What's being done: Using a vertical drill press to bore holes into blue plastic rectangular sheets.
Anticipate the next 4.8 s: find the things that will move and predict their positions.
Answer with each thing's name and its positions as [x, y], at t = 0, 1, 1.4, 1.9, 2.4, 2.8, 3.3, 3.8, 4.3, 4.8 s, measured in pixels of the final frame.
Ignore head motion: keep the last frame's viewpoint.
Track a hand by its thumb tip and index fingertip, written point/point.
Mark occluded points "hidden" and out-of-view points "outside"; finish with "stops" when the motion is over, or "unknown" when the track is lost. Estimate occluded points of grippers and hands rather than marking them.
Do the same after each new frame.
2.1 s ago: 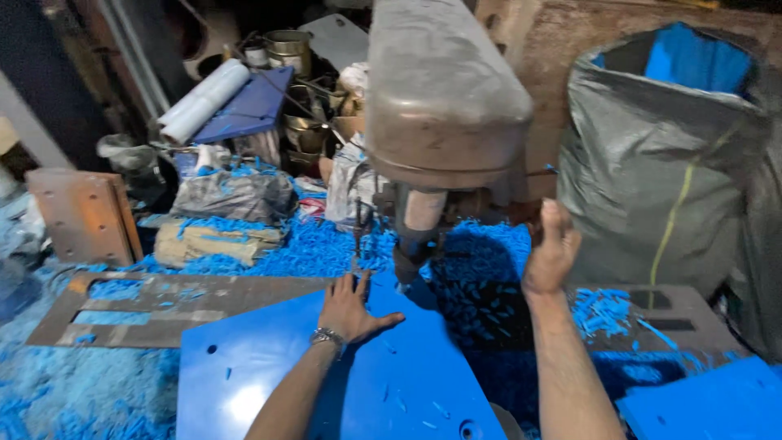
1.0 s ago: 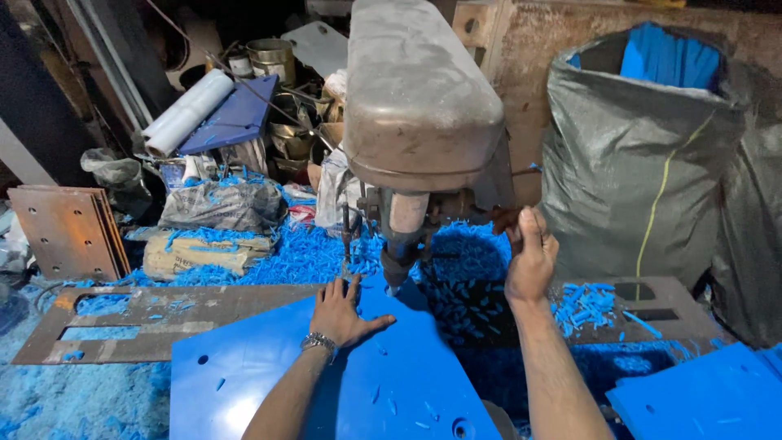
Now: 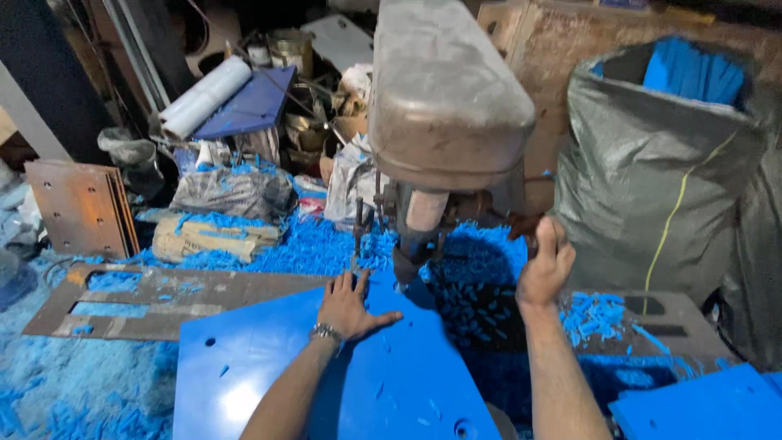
blue plastic sheet with corner holes: [336, 379] [332, 394] [332, 389] [333, 387] [330, 378] [331, 378] [329, 395] [294, 425] outside outside
drill press feed handle with black knobs: [516, 225] [478, 243] [468, 237] [476, 231] [502, 202] [481, 198] [480, 224] stops
left hand: [399, 320]/[364, 269] [395, 321]/[360, 267] [395, 320]/[360, 267] [395, 321]/[361, 268] [398, 317]/[362, 264] [395, 326]/[359, 273] outside outside [185, 427]/[171, 407] [228, 407]/[212, 386]
right hand: [546, 227]/[524, 242] [542, 231]/[526, 251] [540, 239]/[518, 247] [544, 238]/[530, 248] [530, 156]/[516, 149] [513, 287]/[510, 291] [470, 418]/[488, 419] outside/[424, 438] outside outside

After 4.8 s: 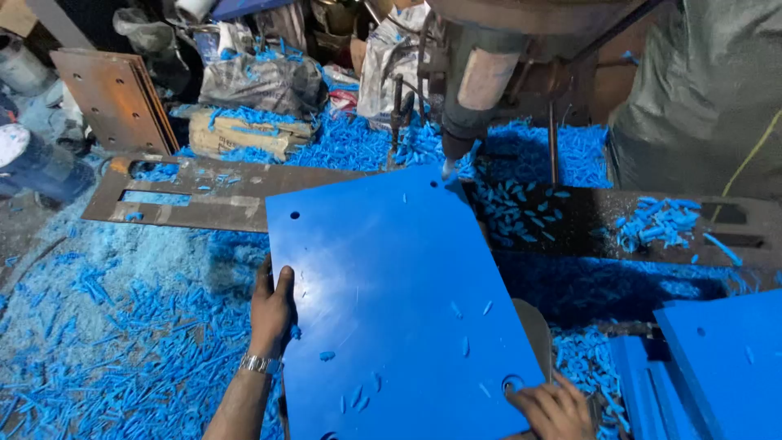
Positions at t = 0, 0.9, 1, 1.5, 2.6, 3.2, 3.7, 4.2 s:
blue plastic sheet with corner holes: [397, 306] [357, 319] [344, 312] [342, 313] [400, 288] [407, 288] stops
left hand: [290, 266]/[274, 251] [240, 321]/[223, 301] [225, 327]/[207, 310] [221, 321]/[199, 309] [301, 245]/[291, 229] [425, 200]/[397, 153] [445, 205]/[415, 155] [441, 203]/[412, 151]
right hand: [521, 415]/[514, 389] [492, 424]/[489, 410] [481, 373]/[481, 351] [496, 232]/[506, 215] [504, 404]/[509, 398] [538, 408]/[531, 381] [596, 299]/[607, 264] [746, 81]/[740, 61]

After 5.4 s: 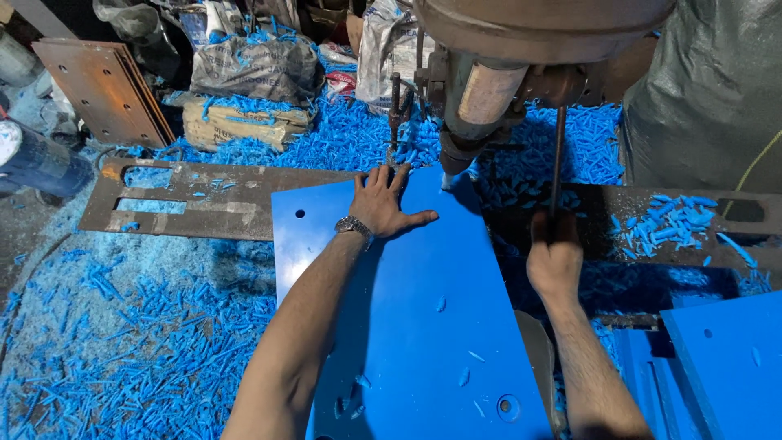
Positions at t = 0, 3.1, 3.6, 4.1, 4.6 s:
blue plastic sheet with corner holes: [407, 308] [392, 310] stops
drill press feed handle with black knobs: [561, 128] hidden hidden [599, 74] [606, 71]

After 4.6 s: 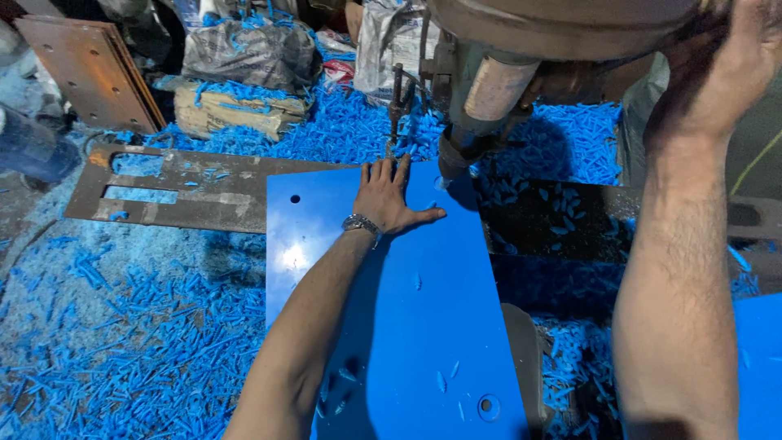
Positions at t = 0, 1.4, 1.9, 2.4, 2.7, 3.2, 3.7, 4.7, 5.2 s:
drill press feed handle with black knobs: [623, 67] [626, 76] [632, 84] [619, 90] [616, 91] [614, 97] [617, 105] [607, 112] [601, 103]
right hand: [748, 2]/[717, 6] [743, 54]/[693, 85] [738, 75]/[691, 94] [729, 88]/[680, 109] [728, 98]/[675, 118] [714, 108]/[668, 134] [698, 118]/[661, 139] [661, 146]/[638, 164] [650, 147]/[646, 171]

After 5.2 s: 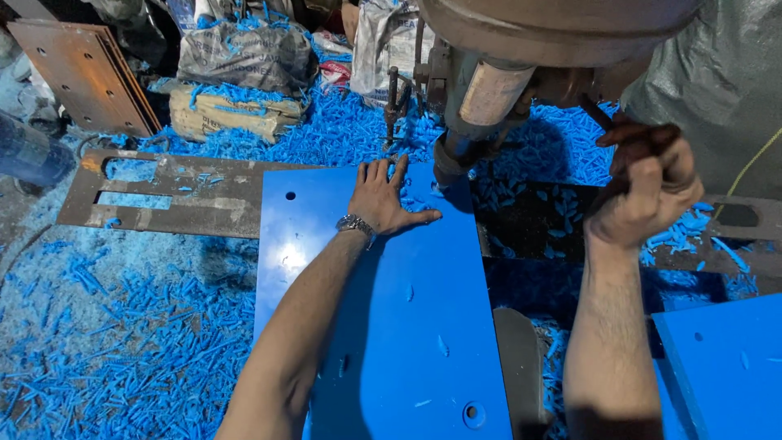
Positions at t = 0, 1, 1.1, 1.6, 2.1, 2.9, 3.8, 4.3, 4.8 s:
blue plastic sheet with corner holes: [376, 306] [380, 306] [380, 305] [382, 312] [324, 305] [323, 346] [376, 320] [377, 324] [376, 312]
drill press feed handle with black knobs: [596, 115] [578, 118] [577, 108] [572, 113] [572, 113] [572, 113] [572, 113] [572, 113] [567, 109]
left hand: [437, 223]/[403, 155] [440, 223]/[405, 156] [439, 220]/[404, 154] [292, 173]/[263, 151] [125, 392]/[150, 380] [182, 302]/[179, 299] [241, 265]/[213, 254] [291, 252]/[258, 230] [427, 221]/[388, 169]
right hand: [644, 155]/[641, 178] [579, 76]/[577, 66] [573, 123]/[573, 139] [495, 426]/[468, 420] outside [465, 422]/[473, 391] [513, 391]/[519, 362] [522, 392]/[524, 350] [734, 160]/[735, 140]

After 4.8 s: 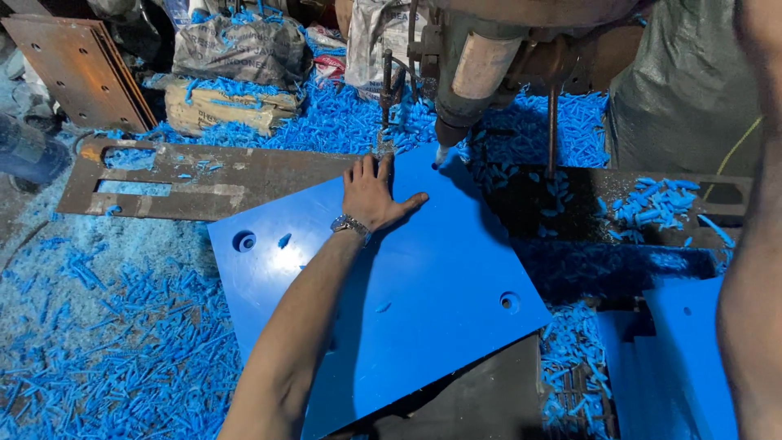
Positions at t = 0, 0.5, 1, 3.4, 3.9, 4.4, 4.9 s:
drill press feed handle with black knobs: [557, 79] [566, 126] [556, 110] hidden hidden [582, 38] [580, 36]
right hand: [715, 118]/[715, 101] [576, 211]/[589, 191] [542, 209]/[547, 208] unknown

